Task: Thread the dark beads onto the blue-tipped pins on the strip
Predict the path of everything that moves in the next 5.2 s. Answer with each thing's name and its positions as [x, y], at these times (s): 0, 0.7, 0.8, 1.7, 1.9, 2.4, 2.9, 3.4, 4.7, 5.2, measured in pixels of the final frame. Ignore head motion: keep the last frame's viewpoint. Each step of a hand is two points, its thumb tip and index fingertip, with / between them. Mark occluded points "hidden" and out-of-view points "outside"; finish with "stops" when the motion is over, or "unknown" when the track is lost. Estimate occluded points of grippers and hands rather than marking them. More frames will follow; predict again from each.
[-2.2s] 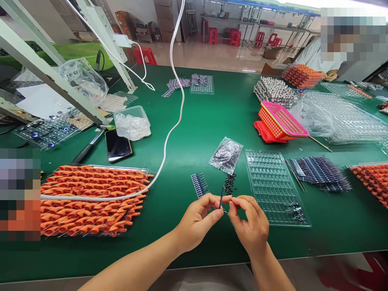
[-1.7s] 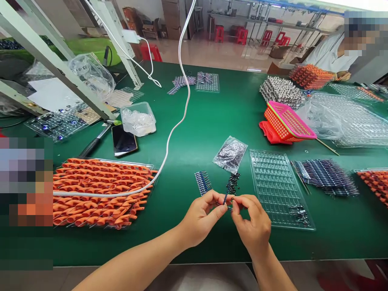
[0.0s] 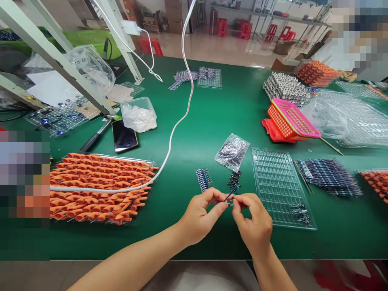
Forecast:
thin blue pin strip: [231, 193] [238, 202] [238, 202] [223, 183] [224, 183] [227, 186] [227, 186] [228, 186] [226, 191] [229, 192]
small dark bead piece: [231, 203] [231, 206] [232, 206] [233, 201] [232, 201] [232, 202] [231, 202] [231, 206] [230, 210] [230, 215]
left hand: [227, 204]/[224, 205] [227, 208]/[228, 210] [227, 208]/[228, 210] [227, 198]/[221, 200] [227, 198]/[221, 199] [227, 200]/[223, 201] [227, 199]/[223, 201] [229, 205]/[224, 203] [228, 207]/[223, 209] [229, 212]/[223, 213]
right hand: [237, 201]/[235, 201] [237, 202]/[236, 201] [237, 202]/[236, 202] [237, 205]/[235, 203] [236, 207]/[234, 205] [235, 207]/[233, 205] [235, 207]/[232, 205] [233, 207]/[231, 209] [231, 210]/[230, 212] [231, 216]/[230, 214]

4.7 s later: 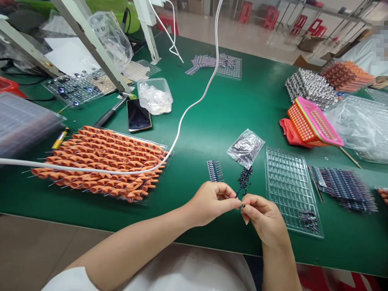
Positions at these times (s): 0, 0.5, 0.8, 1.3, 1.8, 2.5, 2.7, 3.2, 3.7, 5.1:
thin blue pin strip: [241, 187] [244, 188] [246, 188] [247, 189] [248, 189] [248, 189] [247, 189] [244, 190] [255, 185] [244, 179]
small dark bead piece: [242, 206] [242, 210] [242, 212] [240, 213] [240, 213] [241, 215] [240, 213] [239, 206] [244, 201] hidden
left hand: [243, 203]/[236, 204] [243, 208]/[236, 207] [243, 209]/[235, 208] [243, 210]/[234, 209] [243, 211]/[235, 210] [244, 214]/[235, 210] [244, 211]/[234, 208] [241, 203]/[235, 202] [244, 204]/[237, 201] [241, 197]/[236, 199]
right hand: [244, 206]/[242, 208] [243, 212]/[242, 209] [242, 213]/[241, 210] [241, 214]/[241, 212] [241, 214]/[240, 212] [242, 213]/[239, 213] [240, 212]/[239, 212] [242, 205]/[238, 204] [247, 201]/[242, 201] [308, 218]/[302, 209]

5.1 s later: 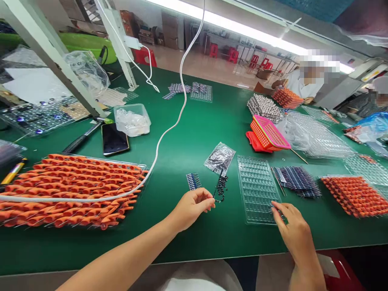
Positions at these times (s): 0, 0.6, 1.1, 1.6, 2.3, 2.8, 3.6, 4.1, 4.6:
thin blue pin strip: [218, 184] [214, 179] [213, 179] [216, 197] [215, 197] [216, 197] [216, 189] [218, 195] [216, 196]
left hand: [216, 200]/[213, 204] [212, 195]/[207, 197] [214, 198]/[207, 200] [217, 209]/[212, 211] stops
right hand: [273, 209]/[269, 203] [228, 197]/[224, 197] [226, 202]/[223, 205] [226, 203]/[224, 201] [227, 205]/[228, 201] [227, 203]/[228, 202] [226, 206]/[228, 204] [226, 205]/[228, 203] [226, 205]/[226, 201]

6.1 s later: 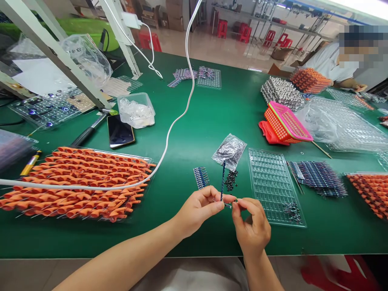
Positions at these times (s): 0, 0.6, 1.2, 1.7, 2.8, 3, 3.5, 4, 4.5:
thin blue pin strip: [222, 181] [219, 175] [217, 174] [220, 177] [218, 174] [220, 175] [227, 185] [225, 188] [215, 186]
small dark bead piece: [236, 200] [234, 199] [232, 199] [234, 200] [231, 199] [231, 200] [229, 204] stops
left hand: [226, 203]/[220, 204] [223, 196]/[215, 198] [220, 191]/[212, 195] [223, 196]/[215, 199] [222, 194]/[212, 196] [224, 196]/[215, 198] [228, 203]/[222, 204] [227, 204]/[225, 203] [225, 200]/[226, 203]
right hand: [236, 204]/[238, 203] [235, 204]/[236, 201] [234, 204]/[232, 200] [235, 204]/[237, 202] [233, 204]/[231, 201] [233, 205]/[232, 204] [233, 210]/[233, 208] stops

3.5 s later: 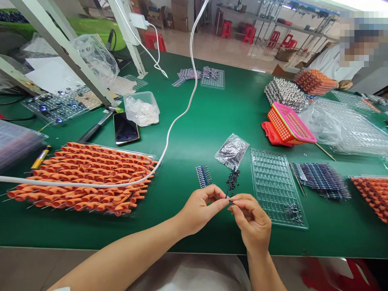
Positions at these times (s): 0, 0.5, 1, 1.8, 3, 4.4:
thin blue pin strip: [230, 184] [227, 186] [218, 184] [225, 187] stops

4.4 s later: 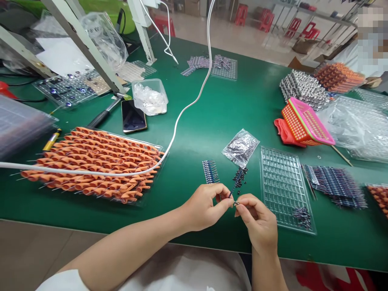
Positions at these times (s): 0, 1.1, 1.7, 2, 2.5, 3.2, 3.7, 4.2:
small dark bead piece: [236, 205] [236, 207] [236, 206] [236, 207] [235, 205] [236, 210] stops
left hand: [233, 201]/[230, 206] [232, 204]/[228, 206] [233, 205]/[228, 206] [233, 204]/[228, 205] [233, 203]/[228, 205] [232, 207]/[229, 210] [233, 208]/[230, 212] [232, 209]/[229, 214]
right hand: [239, 206]/[238, 207] [239, 207]/[237, 208] [239, 207]/[238, 208] [238, 207]/[237, 208] [238, 205]/[237, 207] [237, 210]/[236, 210] [236, 211]/[235, 210] [235, 213]/[234, 212]

